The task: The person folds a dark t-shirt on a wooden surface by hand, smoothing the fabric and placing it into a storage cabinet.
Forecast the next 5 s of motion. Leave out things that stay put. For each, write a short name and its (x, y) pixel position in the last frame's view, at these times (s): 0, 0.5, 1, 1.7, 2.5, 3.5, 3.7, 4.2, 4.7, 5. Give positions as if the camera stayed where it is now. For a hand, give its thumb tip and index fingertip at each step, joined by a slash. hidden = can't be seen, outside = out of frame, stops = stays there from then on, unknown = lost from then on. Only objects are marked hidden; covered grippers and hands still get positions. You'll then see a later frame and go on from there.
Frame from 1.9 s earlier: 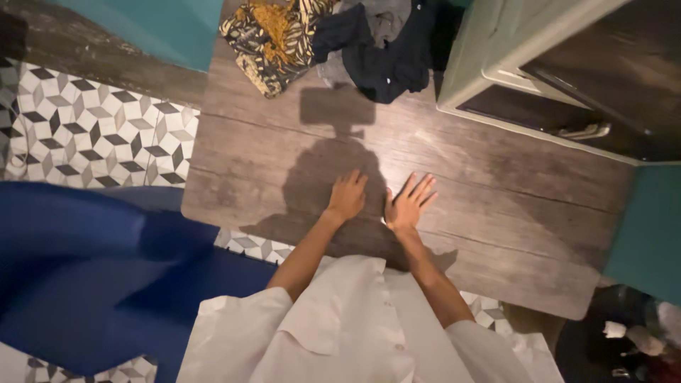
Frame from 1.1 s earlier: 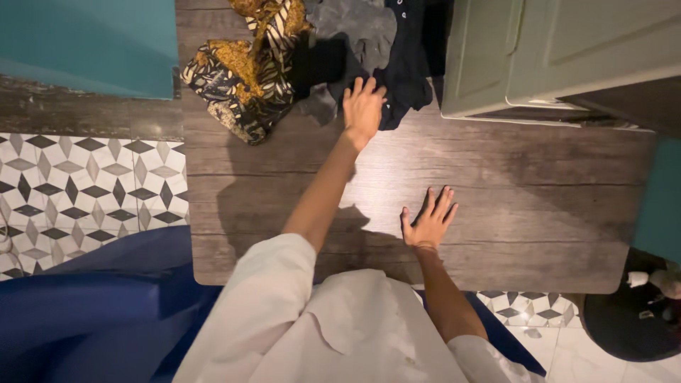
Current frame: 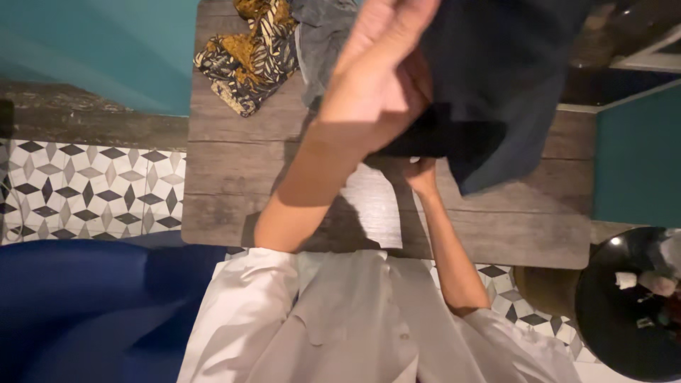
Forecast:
dark t-shirt with white lettering: (490, 90) (383, 163) (387, 192) (387, 198) (393, 168) (356, 178) (356, 184) (353, 196) (376, 184) (427, 139)
left hand: (402, 13)/outside (283, 141)/(291, 126) (318, 198)/(312, 194) (319, 213)/(300, 207) (321, 182)/(298, 180) (340, 230)/(316, 220) (330, 234)/(305, 226) (290, 219)/(288, 222) (293, 178)/(309, 174) (255, 122)/(280, 105)
right hand: (395, 157)/(422, 132) (468, 194)/(473, 180) (421, 218)/(454, 187) (461, 168)/(457, 170) (446, 112)/(444, 88) (386, 202)/(376, 189) (392, 200)/(383, 189) (431, 203)/(438, 191) (479, 173)/(477, 171) (581, 148)/(594, 148)

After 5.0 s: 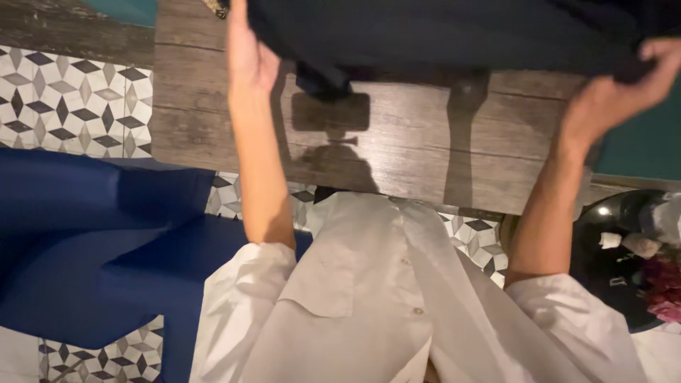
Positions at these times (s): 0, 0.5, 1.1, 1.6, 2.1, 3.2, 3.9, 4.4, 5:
dark t-shirt with white lettering: (436, 34) (390, 95) (390, 108) (383, 111) (384, 115) (383, 121) (390, 123) (391, 122) (392, 115)
left hand: outside (288, 143)/(286, 142) (313, 161)/(307, 137) (294, 193)/(287, 187) (280, 182)/(267, 172) (324, 71)/(319, 67) (314, 50)/(305, 38) (359, 126)/(341, 95) (359, 113)/(346, 83)
right hand: (611, 68)/(627, 66) (477, 186)/(484, 177) (445, 164)/(482, 146) (444, 163)/(480, 149) (445, 165)/(482, 151) (400, 163)/(461, 149) (402, 168)/(466, 153) (408, 167)/(470, 150) (466, 111)/(493, 90)

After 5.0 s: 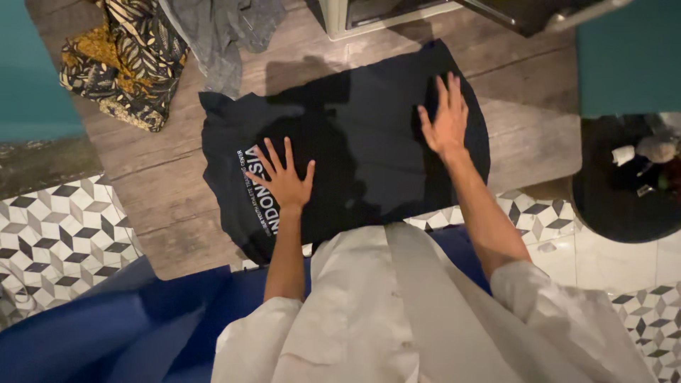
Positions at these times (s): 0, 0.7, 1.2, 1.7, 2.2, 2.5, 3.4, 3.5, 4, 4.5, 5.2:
dark t-shirt with white lettering: (346, 149) (346, 135) (338, 151) (339, 151) (339, 147) (336, 154) (356, 168) (356, 166) (357, 170) (358, 172) (361, 165)
left hand: (312, 161)/(286, 138) (306, 148)/(277, 123) (261, 108)/(240, 86) (251, 100)/(253, 91) (294, 164)/(263, 141) (292, 185)/(264, 168) (288, 230)/(265, 217) (289, 228)/(266, 216) stops
right hand: (421, 111)/(440, 79) (408, 51)/(432, 21) (377, 149)/(404, 126) (379, 158)/(400, 136) (382, 156)/(405, 133) (386, 166)/(408, 137) (485, 196)/(521, 192) (483, 203)/(498, 202) (481, 217)/(488, 222) (488, 212)/(510, 208) (426, 114)/(444, 72)

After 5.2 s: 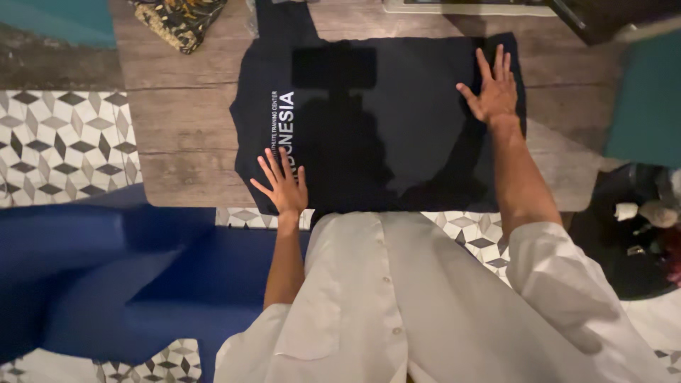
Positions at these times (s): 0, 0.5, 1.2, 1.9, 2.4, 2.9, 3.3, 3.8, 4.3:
dark t-shirt with white lettering: (381, 122) (374, 120) (370, 109) (369, 102) (361, 112) (364, 117) (359, 130) (377, 139) (382, 141)
left hand: (301, 167)/(281, 148) (288, 148)/(260, 132) (287, 30)/outside (289, 74)/(273, 43) (265, 149)/(231, 136) (276, 180)/(249, 162) (262, 199)/(228, 190) (283, 208)/(274, 193) (289, 214)/(286, 210)
right hand: (457, 88)/(484, 50) (430, 80)/(466, 53) (397, 111)/(426, 89) (400, 111)/(428, 89) (398, 114)/(426, 93) (408, 134)/(435, 102) (411, 169)/(421, 155) (320, 217)/(334, 201) (319, 202)/(323, 196)

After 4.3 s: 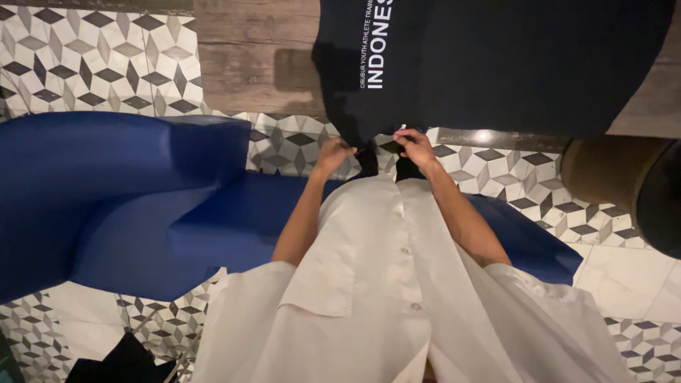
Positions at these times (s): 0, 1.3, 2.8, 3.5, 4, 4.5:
dark t-shirt with white lettering: (479, 64) (478, 54) (492, 9) (480, 22) (467, 44) (460, 53)
left hand: (356, 149)/(352, 146) (357, 101)/(358, 103) (372, 111)/(377, 80) (374, 89)/(367, 77) outside outside
right hand: (393, 136)/(396, 131) (421, 112)/(417, 110) (421, 115)/(425, 84) (434, 58)/(446, 36) outside outside

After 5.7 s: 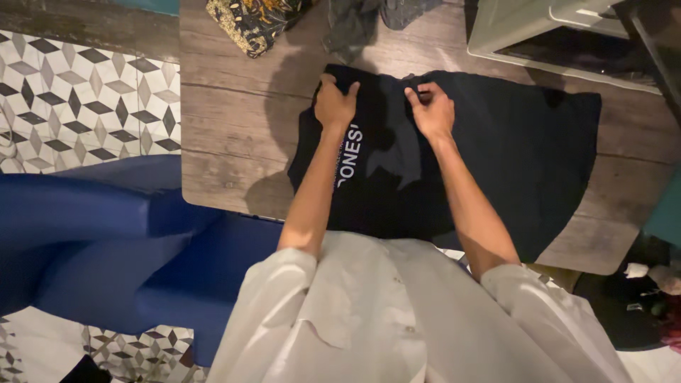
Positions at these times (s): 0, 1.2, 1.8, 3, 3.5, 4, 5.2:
dark t-shirt with white lettering: (445, 160) (459, 174) (461, 164) (458, 159) (454, 158) (457, 172) (460, 168)
left hand: (353, 84)/(338, 83) (366, 188)/(350, 160) (363, 212)/(346, 185) (313, 199)/(303, 201) (314, 201)/(306, 201) (315, 202)/(306, 202) (323, 217)/(322, 214)
right hand: (410, 94)/(421, 90) (446, 184)/(487, 169) (487, 240)/(525, 234) (540, 255)/(534, 251) (528, 254)/(538, 246) (551, 268)/(567, 264) (570, 250)/(580, 245)

